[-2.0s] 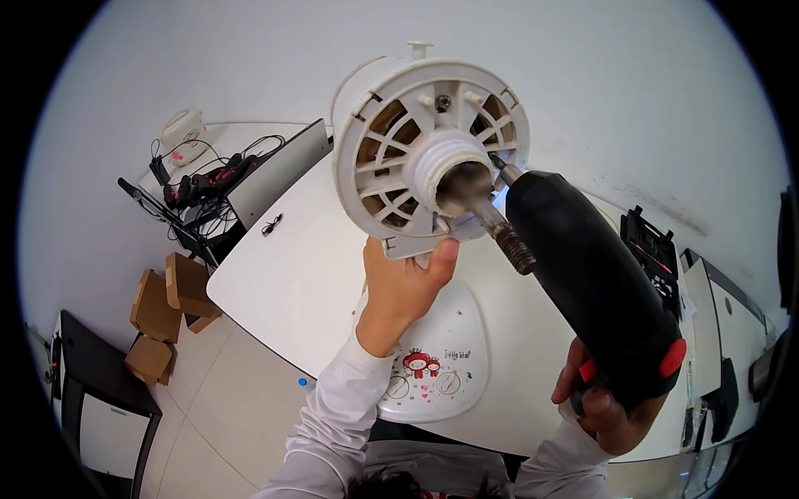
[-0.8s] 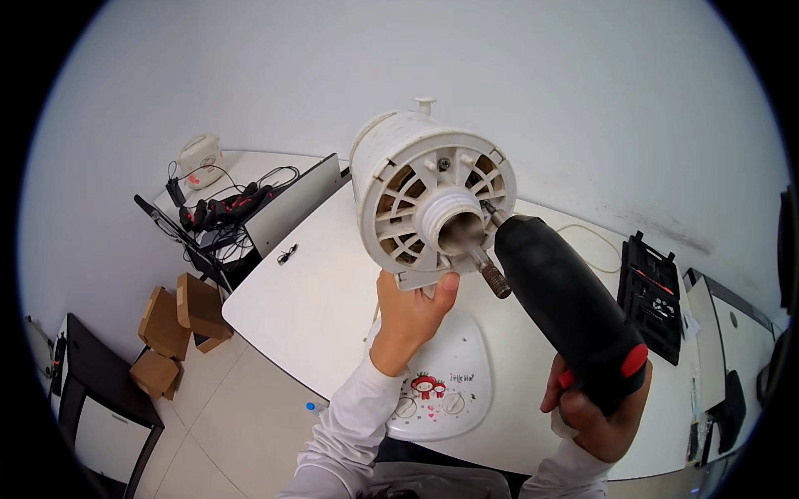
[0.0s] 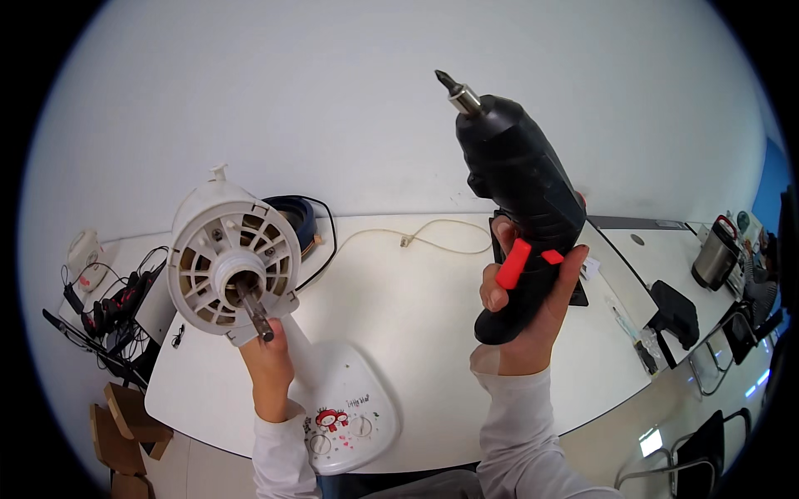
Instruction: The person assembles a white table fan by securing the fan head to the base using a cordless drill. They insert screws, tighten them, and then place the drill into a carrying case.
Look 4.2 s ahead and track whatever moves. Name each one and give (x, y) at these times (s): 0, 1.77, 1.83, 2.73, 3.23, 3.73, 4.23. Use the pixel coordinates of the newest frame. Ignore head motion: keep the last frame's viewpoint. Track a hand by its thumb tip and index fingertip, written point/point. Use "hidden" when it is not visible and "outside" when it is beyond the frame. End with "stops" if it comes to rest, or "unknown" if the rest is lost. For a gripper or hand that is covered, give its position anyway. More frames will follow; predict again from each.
black and red cordless drill: (524, 200) (367, 266) (367, 267) (371, 268) (392, 255) (438, 249) (495, 229)
left hand: (273, 317)/(270, 314) (316, 308)/(270, 276) (318, 307)/(271, 275) (303, 314)/(247, 276) (218, 271)/(206, 246) (204, 243)/(202, 234) (210, 237)/(208, 230)
right hand: (593, 247)/(517, 210) (373, 367)/(448, 226) (371, 368)/(449, 225) (383, 369)/(448, 229) (403, 361)/(468, 228) (484, 332)/(487, 229) (545, 316)/(515, 237)

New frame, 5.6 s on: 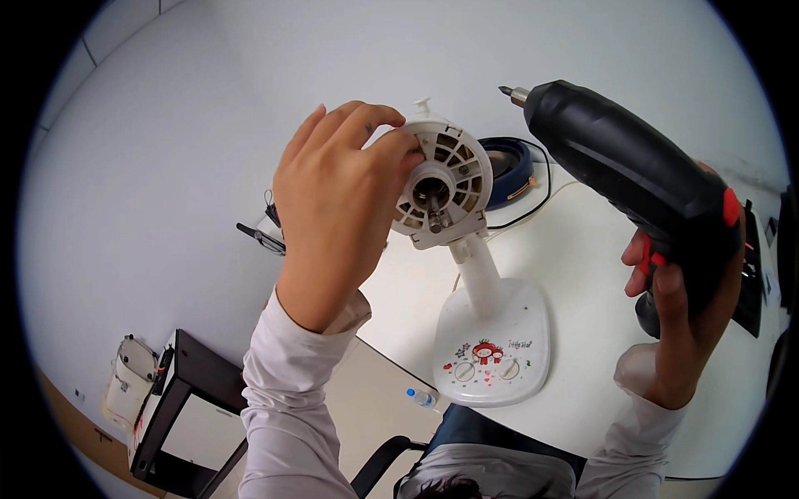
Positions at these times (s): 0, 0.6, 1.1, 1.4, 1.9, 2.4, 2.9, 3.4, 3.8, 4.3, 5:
black and red cordless drill: (637, 181) (661, 162) (621, 182) (629, 179) (592, 284) (580, 321) (602, 310) (601, 306) (576, 328) (552, 334) (552, 334)
small metal screw: hidden hidden (352, 162) (353, 153) (387, 269) (472, 310) (455, 312) (462, 308) (503, 318) (539, 323) (482, 135)
left hand: (403, 156)/(399, 146) (399, 158)/(400, 152) (344, 162)/(343, 157) (340, 157)/(344, 139) (380, 271)/(358, 259) (443, 320)/(424, 298) (448, 319)/(434, 305) (454, 315)/(443, 303) (473, 317)/(477, 311) (500, 325)/(507, 316) (444, 213)/(359, 152)
right hand: (675, 259)/(694, 158) (692, 246)/(707, 162) (670, 243)/(677, 156) (658, 247)/(670, 167) (600, 314)/(611, 270) (594, 350)/(591, 315) (603, 330)/(617, 298) (602, 330)/(621, 287) (585, 357)/(588, 311) (519, 326)/(515, 306) (452, 143)/(436, 135)

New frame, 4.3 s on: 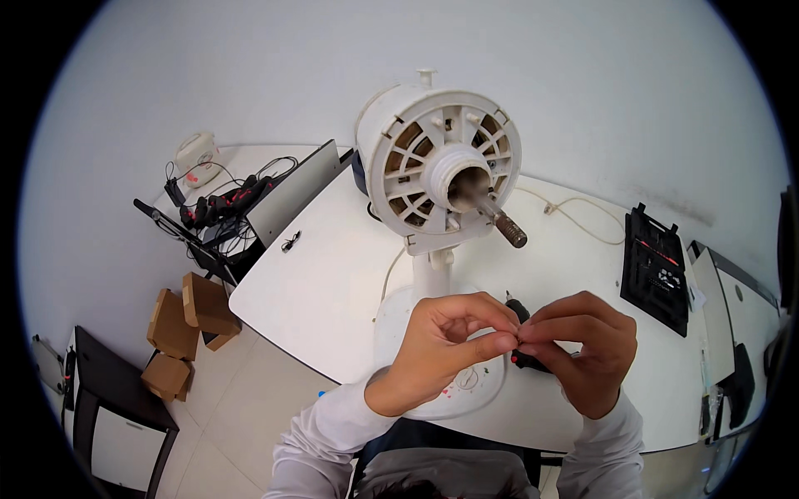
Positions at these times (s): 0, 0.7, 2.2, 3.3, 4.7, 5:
small metal screw: (518, 333) (464, 124) (463, 125) hidden hidden hidden
left hand: (510, 344)/(509, 332) (443, 210)/(330, 114) (427, 192)/(393, 111) (416, 186)/(390, 111) (409, 79)/(446, 90) (406, 78)/(442, 92)
right hand: (525, 341)/(532, 323) (486, 128)/(479, 114) (455, 127)/(437, 89) (465, 127)/(441, 85) (470, 119)/(435, 90) (465, 119)/(430, 92)

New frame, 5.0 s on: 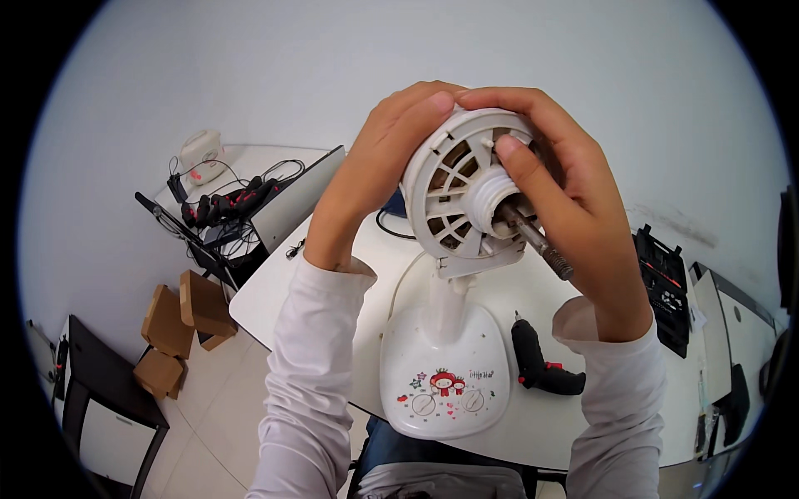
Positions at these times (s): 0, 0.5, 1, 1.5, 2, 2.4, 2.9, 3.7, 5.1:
small metal screw: hidden (495, 147) (495, 147) (496, 149) (509, 146) (507, 144) (503, 144) (519, 155) (503, 147)
left hand: (440, 92)/(472, 110) (454, 88)/(479, 115) (445, 90)/(478, 103) (443, 90)/(480, 118) (451, 85)/(484, 112) (447, 83)/(484, 109) (448, 85)/(482, 110) (453, 168)/(480, 104) (456, 162)/(473, 106)
right hand: (505, 144)/(468, 110) (583, 166)/(560, 107) (591, 300)/(591, 271) (514, 161)/(515, 144) (529, 148)/(527, 136) (519, 152)/(521, 138) (514, 151)/(520, 137) (531, 164)/(532, 151) (528, 147)/(524, 140)

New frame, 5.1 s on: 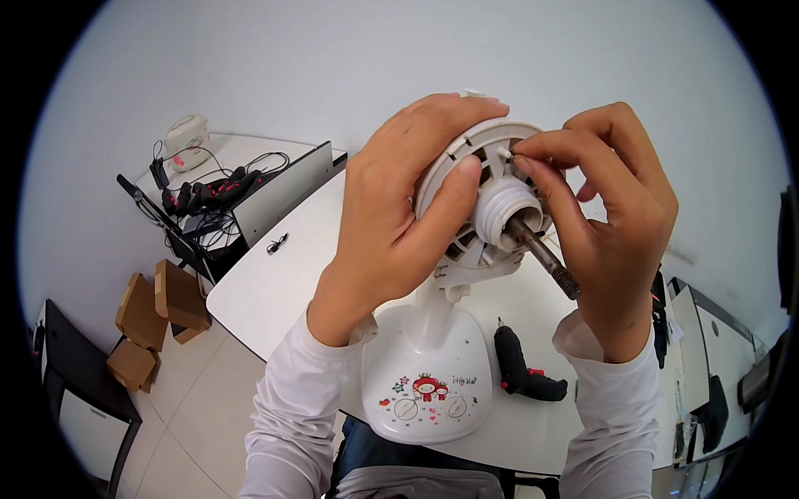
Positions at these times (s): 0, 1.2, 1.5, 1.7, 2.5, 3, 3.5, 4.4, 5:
black and red cordless drill: (518, 369) (518, 369) (518, 369) (518, 364) (671, 297) (624, 273) (620, 273) (641, 263) (638, 260)
small metal screw: (512, 155) (496, 161) stops
left hand: (471, 165)/(488, 111) (476, 162)/(496, 114) (466, 170)/(478, 103) (446, 213)/(418, 105) (455, 309)/(428, 265) stops
right hand: (538, 157)/(538, 150) (568, 154)/(547, 109) (566, 320)/(563, 269) (533, 396)/(537, 347) (686, 385)/(635, 302) (644, 355)/(614, 276) (634, 358)/(606, 282) (640, 346)/(639, 281) (641, 343)/(638, 293)

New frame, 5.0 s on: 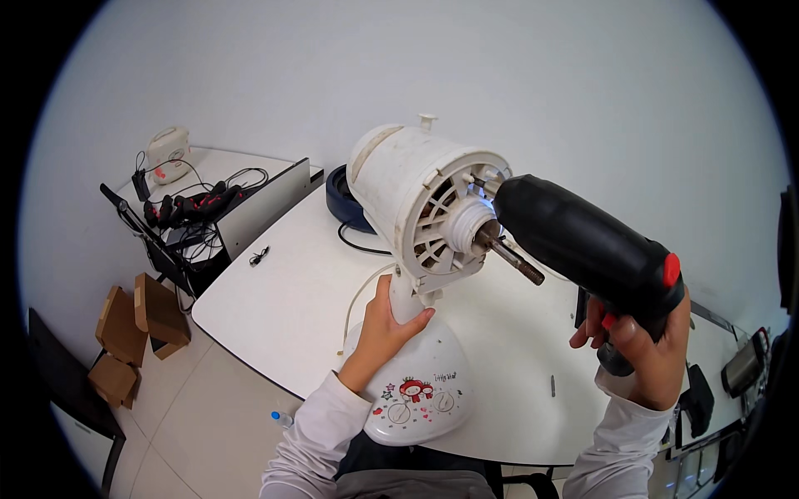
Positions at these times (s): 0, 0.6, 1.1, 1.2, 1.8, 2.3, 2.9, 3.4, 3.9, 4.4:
black and red cordless drill: (593, 256) (596, 250) (598, 255) (596, 255) (599, 256) (606, 260) (608, 251) (614, 258) (611, 249) (605, 250)
left hand: (433, 312)/(408, 277) (429, 314)/(397, 268) (445, 200)/(440, 141) (446, 184)/(454, 141) (438, 174)/(454, 148) (442, 177)/(455, 151) (439, 109)/(435, 116) (419, 114)/(426, 118) (427, 113)/(443, 120) (424, 113)/(434, 122)
right hand: (603, 322)/(599, 285) (602, 323)/(601, 287) (591, 324)/(593, 269) (586, 326)/(590, 266) (590, 319)/(600, 248) (594, 318)/(605, 251) (591, 305)/(593, 252) (590, 313)/(608, 237) (610, 304)/(617, 239) (605, 308)/(616, 237)

